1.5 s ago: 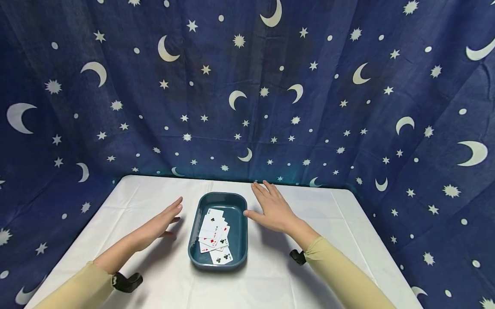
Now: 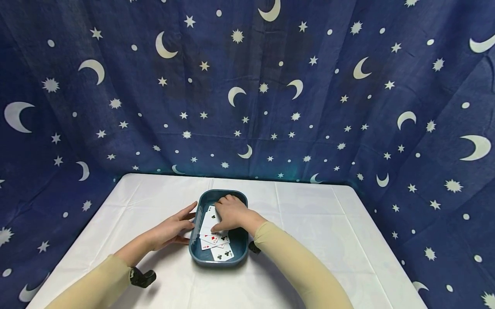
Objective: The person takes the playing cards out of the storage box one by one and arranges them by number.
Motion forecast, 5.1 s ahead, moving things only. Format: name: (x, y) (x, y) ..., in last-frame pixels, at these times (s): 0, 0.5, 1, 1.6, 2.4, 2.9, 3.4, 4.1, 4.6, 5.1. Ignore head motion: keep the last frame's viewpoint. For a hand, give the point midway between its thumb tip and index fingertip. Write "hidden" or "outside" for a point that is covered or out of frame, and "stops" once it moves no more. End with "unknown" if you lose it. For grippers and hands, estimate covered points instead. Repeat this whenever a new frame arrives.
ace of clubs card: (213, 216) (213, 216) (214, 219) (222, 212) (259, 197) (277, 201) (282, 208) (285, 216) stops
right hand: (213, 218) (215, 219) (218, 223) (225, 213) (263, 199) (281, 202) (286, 210) (288, 218) stops

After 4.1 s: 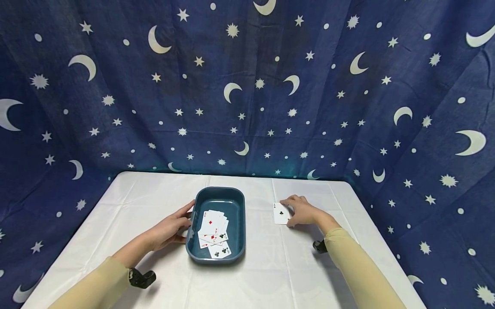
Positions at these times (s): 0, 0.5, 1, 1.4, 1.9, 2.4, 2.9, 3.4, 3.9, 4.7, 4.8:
right hand: (285, 215) (286, 216) (286, 215) (278, 197) (251, 197) (228, 209) (218, 221) (213, 225) (214, 225) (217, 221) (217, 221)

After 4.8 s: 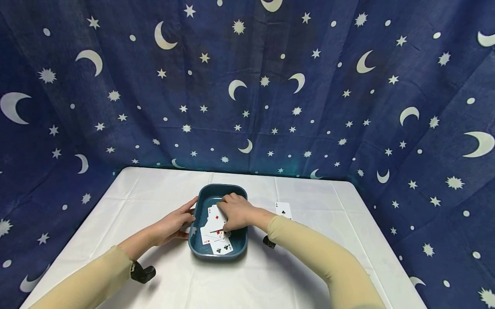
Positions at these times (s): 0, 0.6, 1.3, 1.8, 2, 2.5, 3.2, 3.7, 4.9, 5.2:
ace of diamonds card: (217, 217) (218, 221) (218, 220) (229, 204) (240, 199) (269, 195) (295, 201) (301, 208) (301, 213) (301, 213)
right hand: (220, 218) (219, 223) (219, 221) (231, 206) (242, 200) (272, 197) (298, 202) (303, 210) (304, 215) (304, 215)

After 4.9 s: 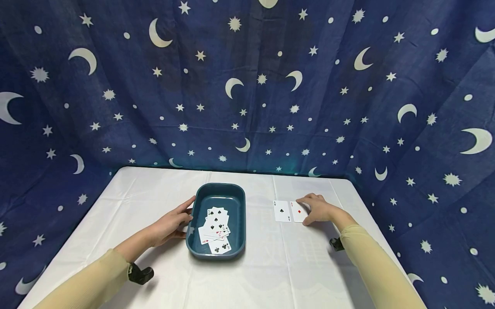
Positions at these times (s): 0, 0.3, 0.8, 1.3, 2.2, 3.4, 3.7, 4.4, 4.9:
five of spades card: (216, 220) (216, 220) (216, 220) (216, 220) (216, 220) (216, 219) (216, 219) (216, 217) (221, 206)
right hand: (302, 214) (302, 214) (301, 207) (278, 190) (226, 211) (219, 222) (219, 222) (219, 219) (225, 208)

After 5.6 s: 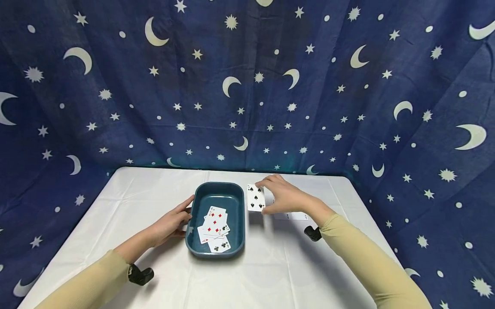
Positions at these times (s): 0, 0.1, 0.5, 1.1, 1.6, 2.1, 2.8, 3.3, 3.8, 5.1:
five of spades card: (256, 197) (260, 198) (280, 204) (288, 221) (289, 232) (288, 235) stops
right hand: (260, 199) (265, 200) (284, 205) (292, 222) (292, 233) (291, 237) (292, 237) (291, 220) (265, 205) (219, 220)

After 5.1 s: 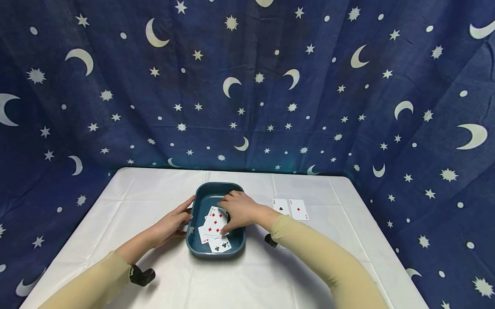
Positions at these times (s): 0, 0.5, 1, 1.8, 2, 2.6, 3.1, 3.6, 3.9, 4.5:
five of diamonds card: (215, 222) (215, 223) (215, 222) (218, 215) (223, 210) (249, 200) (275, 204) (298, 212) (304, 222) (308, 233)
right hand: (219, 220) (218, 226) (219, 226) (221, 216) (226, 211) (253, 202) (280, 205) (303, 215) (309, 224) (313, 235)

